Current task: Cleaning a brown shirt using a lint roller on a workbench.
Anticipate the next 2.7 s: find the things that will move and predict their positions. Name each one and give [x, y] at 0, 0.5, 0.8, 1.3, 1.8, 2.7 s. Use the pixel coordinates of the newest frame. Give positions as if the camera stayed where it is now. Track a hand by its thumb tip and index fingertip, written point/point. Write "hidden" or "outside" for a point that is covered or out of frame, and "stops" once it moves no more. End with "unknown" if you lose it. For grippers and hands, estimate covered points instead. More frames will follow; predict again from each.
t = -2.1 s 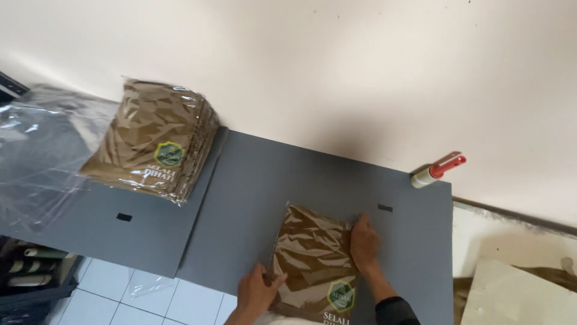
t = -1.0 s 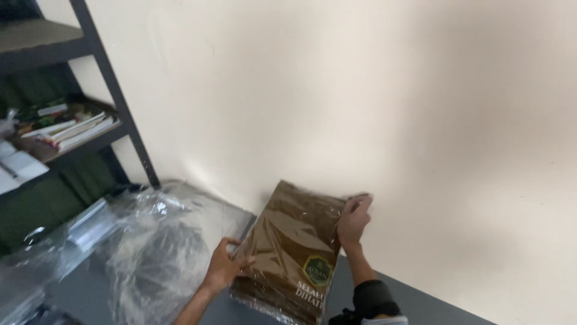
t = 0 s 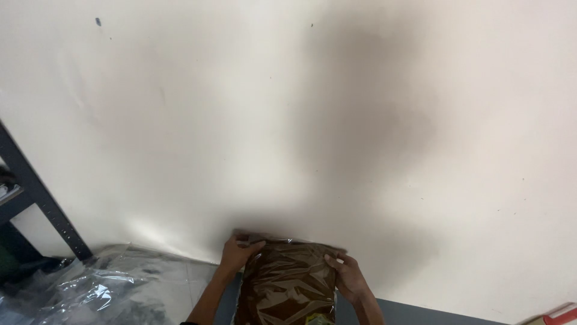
left hand: [265, 243]/[247, 235] [260, 235]/[258, 220] [270, 240]/[273, 229] [266, 253]/[256, 239] [262, 244]/[258, 250] [285, 271]/[270, 238]
right hand: [328, 253]/[324, 254] [334, 255]/[338, 240] [331, 258]/[328, 250] [332, 257]/[329, 251] [331, 253]/[329, 255] [287, 275]/[310, 251]

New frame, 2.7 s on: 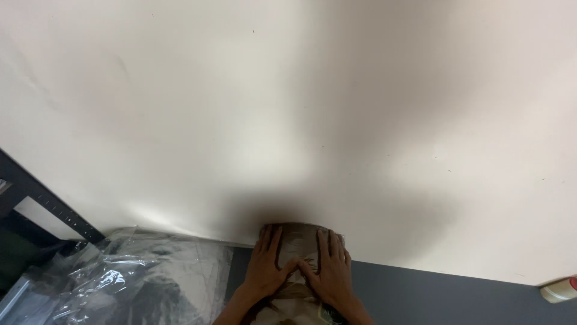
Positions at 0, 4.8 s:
folded brown shirt in clear bag: [298, 278] outside

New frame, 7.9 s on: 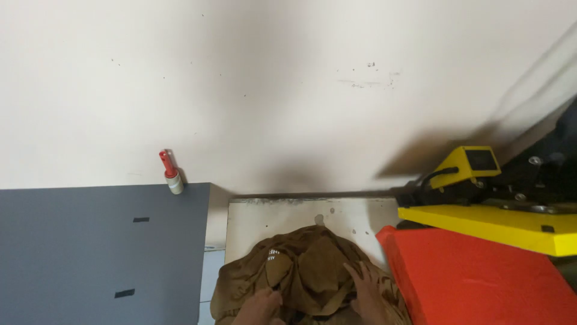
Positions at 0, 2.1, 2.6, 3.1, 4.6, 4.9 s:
brown long-sleeved shirt: [302, 275] outside outside hidden outside outside

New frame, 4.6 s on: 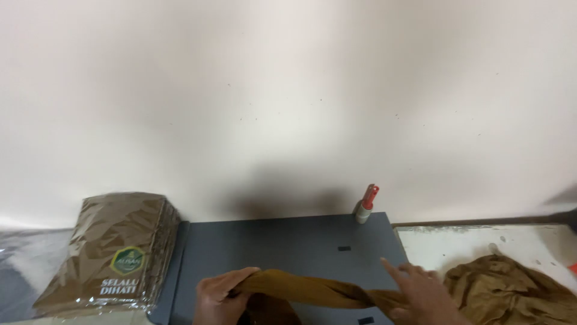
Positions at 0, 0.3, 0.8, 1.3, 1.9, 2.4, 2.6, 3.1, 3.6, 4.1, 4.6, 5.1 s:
brown long-sleeved shirt: [284, 296] [304, 312] [266, 304] outside [278, 293] [284, 278] [282, 282] [275, 287] [280, 298] [277, 296] [277, 293] [278, 298]
lint roller with red handle: [367, 204] [367, 204] [367, 204] [367, 204] [367, 204] [367, 204] [367, 204] [374, 199] [382, 246] [370, 279] [344, 286] [438, 268]
left hand: [251, 282]/[254, 268] [291, 286]/[288, 290] [166, 304]/[168, 279] unknown
right hand: [386, 317]/[379, 261] [314, 305]/[307, 289] [397, 290]/[397, 283] [418, 289]/[423, 277] [390, 275]/[406, 263] [362, 253]/[373, 233] [366, 254]/[379, 232] [374, 197]/[387, 193] [392, 267]/[393, 264] [386, 303]/[384, 290] [364, 308]/[364, 300] [444, 297]/[445, 277]

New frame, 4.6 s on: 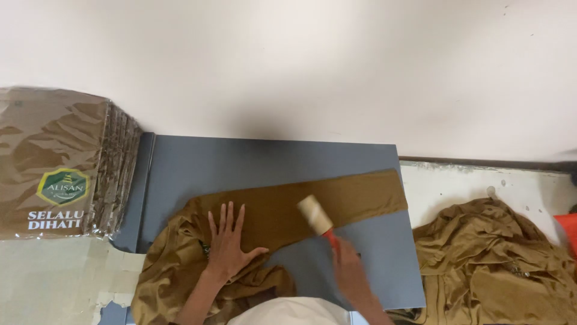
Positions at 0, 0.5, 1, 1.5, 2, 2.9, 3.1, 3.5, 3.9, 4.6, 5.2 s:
brown long-sleeved shirt: [251, 233] [252, 236] [249, 232] [250, 236] [248, 231] [254, 235] [252, 235] [249, 244] [248, 245] [252, 238] [251, 245]
lint roller with red handle: [324, 227] [424, 219] [308, 250] [369, 212] [401, 195] [449, 241] [342, 248] [431, 244] [345, 235] [378, 200] [290, 224]
left hand: [268, 253]/[240, 207] [268, 263]/[237, 208] [261, 244]/[238, 201] [254, 240]/[231, 205] [256, 253]/[223, 207] [255, 259]/[233, 204] [259, 259]/[230, 204] [255, 269]/[226, 210] [259, 272]/[229, 225] [253, 234]/[231, 204] [237, 235]/[233, 195]
right hand: [341, 250]/[342, 242] [419, 243]/[427, 226] [335, 269]/[324, 247] [377, 244]/[375, 226] [397, 223]/[404, 207] [419, 264]/[429, 245] [360, 271]/[365, 253] [420, 268]/[427, 263] [357, 255]/[359, 245] [382, 222]/[388, 209] [317, 220]/[303, 211]

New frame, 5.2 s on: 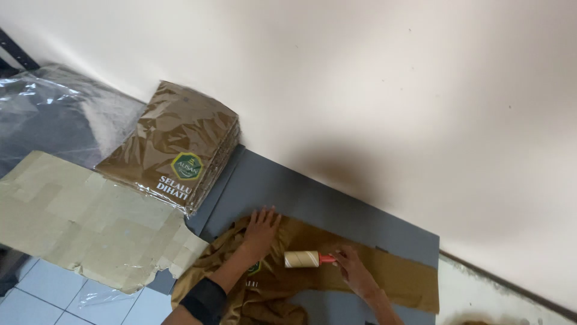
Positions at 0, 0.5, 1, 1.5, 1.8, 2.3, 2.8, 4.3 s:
brown long-sleeved shirt: [275, 262] [279, 253] [286, 258] [287, 254] [294, 257] [290, 261] [277, 260] [325, 305]
lint roller with red handle: [316, 259] [310, 225] [317, 238] [420, 285] [376, 279] outside [319, 300] [392, 311]
left hand: [266, 249]/[278, 213] [277, 270]/[269, 217] [274, 256]/[280, 216] [286, 273]/[288, 222] [296, 273]/[294, 233] [291, 286]/[293, 238] [274, 283]/[275, 244] [324, 290]/[322, 281]
right hand: [340, 266]/[331, 253] [329, 223]/[324, 217] [328, 260]/[327, 249] [411, 302]/[419, 301] [375, 307]/[378, 301] outside [338, 324]/[341, 313] [385, 319]/[389, 315]

